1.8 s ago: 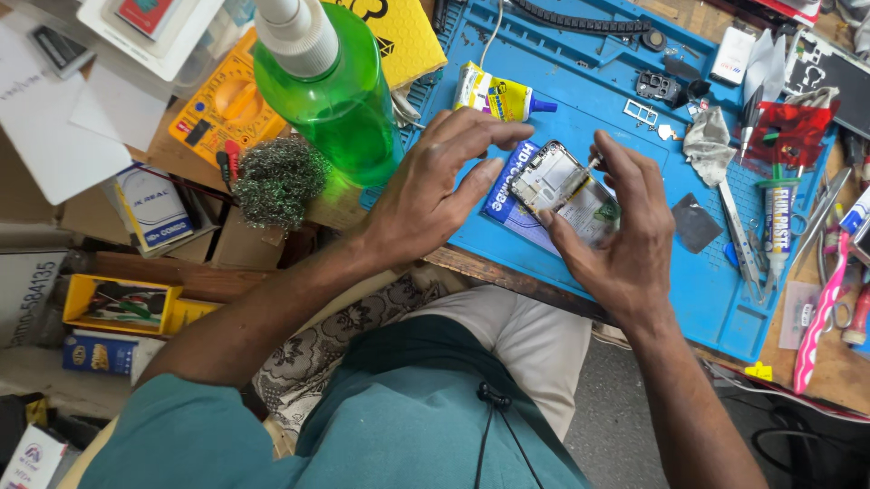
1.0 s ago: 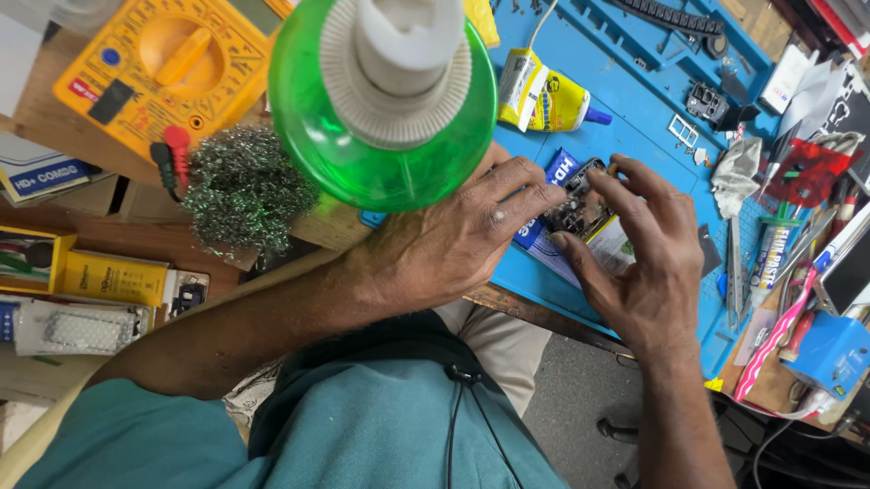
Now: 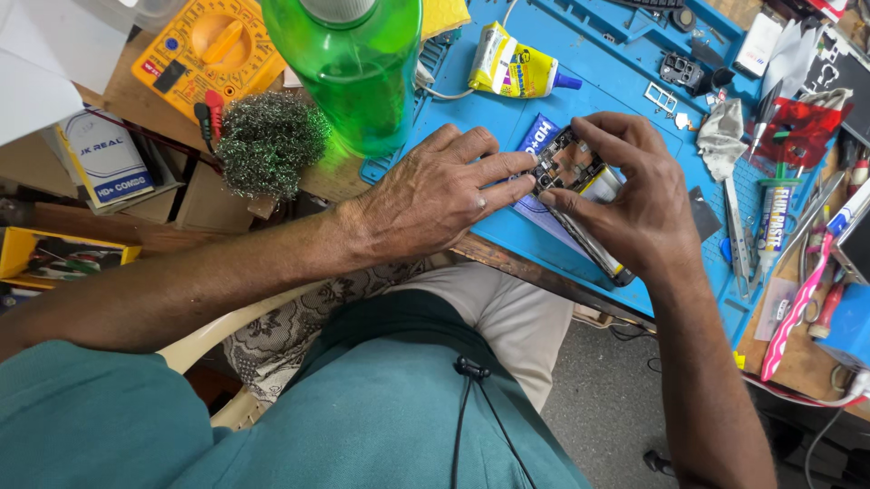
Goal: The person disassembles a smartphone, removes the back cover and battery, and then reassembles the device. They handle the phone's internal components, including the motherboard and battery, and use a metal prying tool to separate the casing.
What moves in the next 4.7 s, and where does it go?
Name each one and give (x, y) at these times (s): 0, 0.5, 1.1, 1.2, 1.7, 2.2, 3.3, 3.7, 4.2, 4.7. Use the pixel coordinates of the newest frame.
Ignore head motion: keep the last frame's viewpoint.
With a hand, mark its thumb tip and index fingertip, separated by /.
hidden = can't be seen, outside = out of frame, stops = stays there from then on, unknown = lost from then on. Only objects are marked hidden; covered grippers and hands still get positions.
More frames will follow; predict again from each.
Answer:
opened smartphone with exposed battery: (585, 190) (587, 202) (654, 213) (667, 239) (754, 222) (831, 167) (788, 172) (737, 190) (711, 172) (711, 184)
left hand: (488, 208)/(529, 175) (492, 196)/(535, 169) (631, 185)/(645, 182) (652, 186)/(666, 191) (785, 159)/(795, 161) outside (860, 125)/outside (806, 118)/(829, 100) (762, 102)/(772, 86) (714, 189)/(765, 71)
right hand: (547, 202)/(573, 123) (558, 240)/(604, 129) (615, 246)/(740, 162) (630, 253)/(771, 176) outside outside outside (857, 147)/(839, 120) (739, 191)/(737, 161) (733, 198)/(733, 166)

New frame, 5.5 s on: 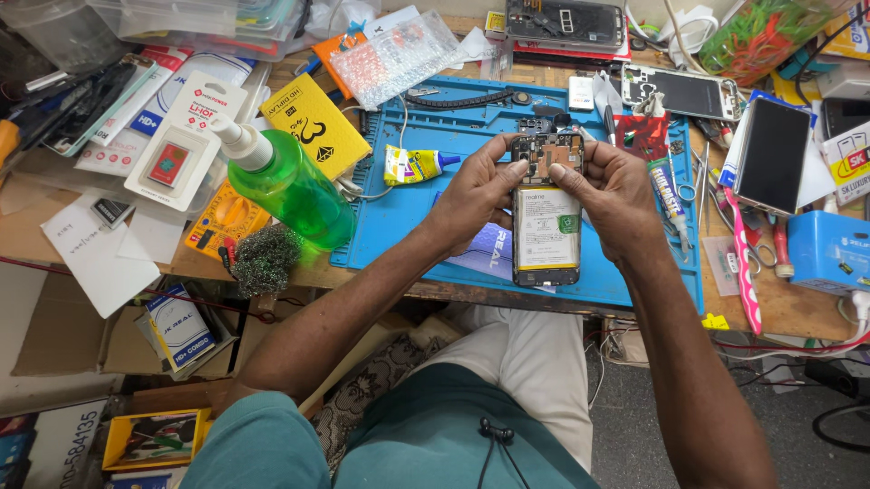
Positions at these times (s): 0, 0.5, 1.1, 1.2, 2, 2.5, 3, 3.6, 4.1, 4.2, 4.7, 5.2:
opened smartphone with exposed battery: (548, 211) (546, 215) (538, 218) (538, 218) (535, 229) (536, 236) (542, 230) (523, 239) (498, 236) (500, 235) (498, 237) (490, 238)
left hand: (524, 165)/(537, 146) (528, 171)/(537, 148) (524, 194)/(535, 152) (525, 194)/(536, 152) (513, 176)/(531, 171) (516, 175)/(528, 183) (503, 170)/(517, 182) (460, 282)/(477, 240) (452, 285)/(473, 242) stops
right hand: (553, 172)/(552, 157) (539, 187)/(548, 156) (535, 194)/(543, 168) (535, 192)/(542, 168) (540, 190)/(541, 165) (552, 181)/(547, 179) (540, 183)/(539, 175) (482, 225)/(487, 200) (522, 254)/(491, 241) (521, 257)/(491, 241) (530, 251)/(492, 235) (516, 250)/(487, 229)

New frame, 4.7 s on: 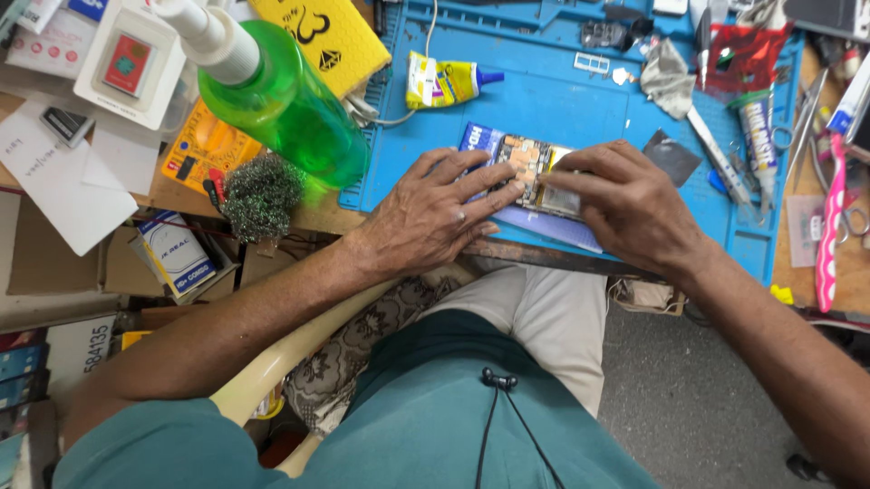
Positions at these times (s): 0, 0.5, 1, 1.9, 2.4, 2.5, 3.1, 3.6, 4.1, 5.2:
opened smartphone with exposed battery: (555, 178) (544, 179) (544, 179) (563, 191) (564, 190) (564, 190) (594, 201) (580, 216) (573, 211) (550, 210)
silver phone mid-frame: outside outside outside outside outside outside (835, 14) (789, 29) (628, 154) (618, 153)
red plastic film with cutouts: (742, 58) (742, 58) (742, 58) (742, 58) (742, 58) (742, 58) (742, 58) (742, 58) (742, 58) (638, 84)
left hand: (489, 230)/(521, 183) (486, 232)/(518, 186) (485, 230)/(516, 181) (486, 229)/(518, 178) (497, 226)/(532, 183) (506, 219)/(527, 186) (530, 208)/(539, 190) (518, 215)/(527, 197) (499, 222)/(517, 196) (476, 217)/(492, 194)
right hand: (589, 199)/(547, 175) (572, 195)/(542, 167) (566, 185)/(541, 157) (561, 243)/(582, 159) (556, 260)/(582, 166) (570, 240)/(579, 172) outside outside (652, 178)/(652, 158) (626, 110)/(614, 114)

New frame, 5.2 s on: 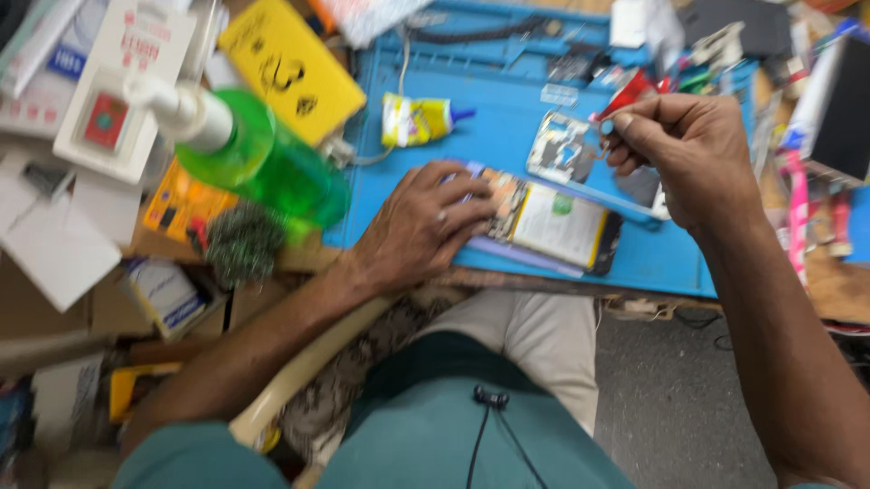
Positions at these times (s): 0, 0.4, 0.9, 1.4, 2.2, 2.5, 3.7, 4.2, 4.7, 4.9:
opened smartphone with exposed battery: (549, 221) (539, 232) (541, 238) (543, 228) (546, 231) (536, 225) (525, 222) (554, 219) (547, 222) (547, 222)
silver phone mid-frame: (598, 167) (598, 167) (598, 167) (598, 167) (598, 167) (598, 167) (598, 167) (613, 158) (634, 176) (648, 168)
red plastic film with cutouts: (627, 98) (515, 107) stops
small round fingerprint sensor: (606, 126) (525, 201) (526, 186) (498, 192) hidden hidden hidden hidden hidden hidden
left hand: (478, 231)/(492, 208) (489, 220)/(488, 206) (513, 209)/(503, 203) (494, 193)/(497, 171) (501, 217)/(509, 195) (501, 220)/(508, 198) (503, 206)/(513, 187) (491, 225)/(513, 186) (551, 151)/(567, 90) (596, 113)/(615, 81)
right hand: (616, 123)/(606, 126) (534, 194)/(531, 200) (532, 198)/(526, 174) (518, 180)/(513, 156) (546, 177)/(540, 155) (559, 217)/(548, 196) (552, 217)/(525, 185) (613, 184)/(612, 134) (672, 174)/(675, 129) (693, 162)/(698, 136)

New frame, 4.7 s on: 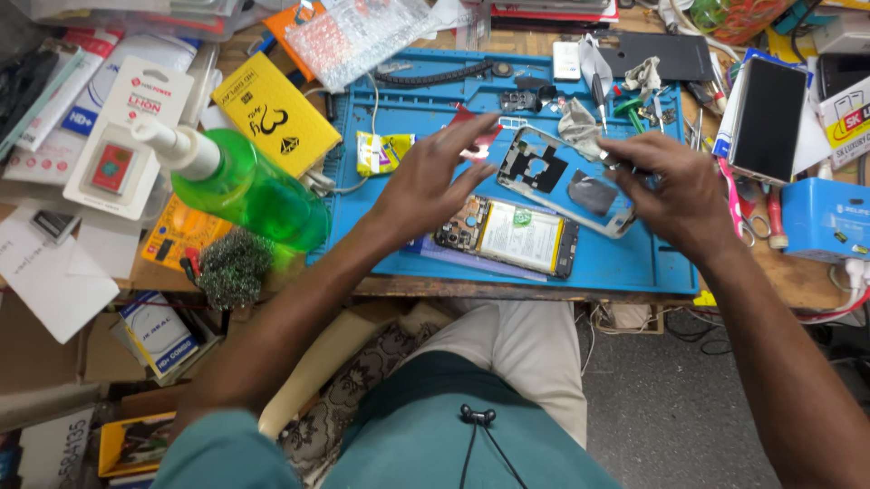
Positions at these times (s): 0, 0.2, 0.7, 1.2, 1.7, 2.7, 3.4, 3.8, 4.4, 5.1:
opened smartphone with exposed battery: (508, 234) (508, 234) (508, 234) (502, 230) (514, 216) (514, 211) (525, 225) (519, 233) (507, 176) (519, 140)
silver phone mid-frame: (568, 181) (566, 171) (497, 240) (477, 236) (489, 221) (473, 220) (499, 234) (500, 242) (492, 186) (517, 152)
left hand: (493, 165)/(498, 112) (527, 129)/(538, 100) (448, 210)/(462, 198) (405, 258)/(398, 204) (441, 243)/(437, 199) (470, 199)/(487, 174) (466, 159)/(497, 169) (487, 168)/(504, 170) (473, 167)/(493, 156) (498, 217)/(512, 215)
right hand: (608, 177)/(603, 138) (615, 163)/(613, 139) (544, 292)/(525, 198) (521, 284)/(516, 198) (541, 260)/(533, 180) (504, 282)/(540, 199) (536, 159)/(539, 161) (538, 161)/(537, 170) (531, 237)/(532, 235) (549, 228)/(562, 176)

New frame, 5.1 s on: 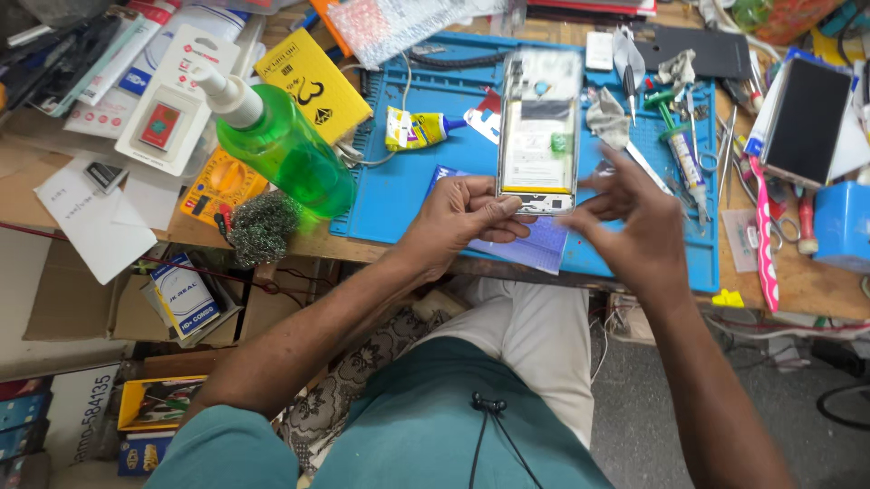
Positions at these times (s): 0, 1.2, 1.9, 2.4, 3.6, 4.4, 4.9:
opened smartphone with exposed battery: (540, 134) (507, 199) (512, 197) (528, 203) (507, 201) (515, 199) (532, 203)
silver phone mid-frame: (540, 129) (510, 187) (512, 187) (529, 189) (507, 191) (516, 192) (533, 192)
left hand: (515, 200)/(529, 201) (486, 192)/(495, 174) (488, 194)/(495, 173) (496, 197)/(506, 177) (477, 197)/(489, 184) (495, 206)/(482, 162) (523, 201)/(525, 186)
right hand: (563, 214)/(578, 167) (523, 206)/(525, 186) (518, 208)/(517, 184) (553, 209)/(560, 190) (523, 208)/(523, 193) (561, 219)/(564, 192) (545, 207)/(547, 190)

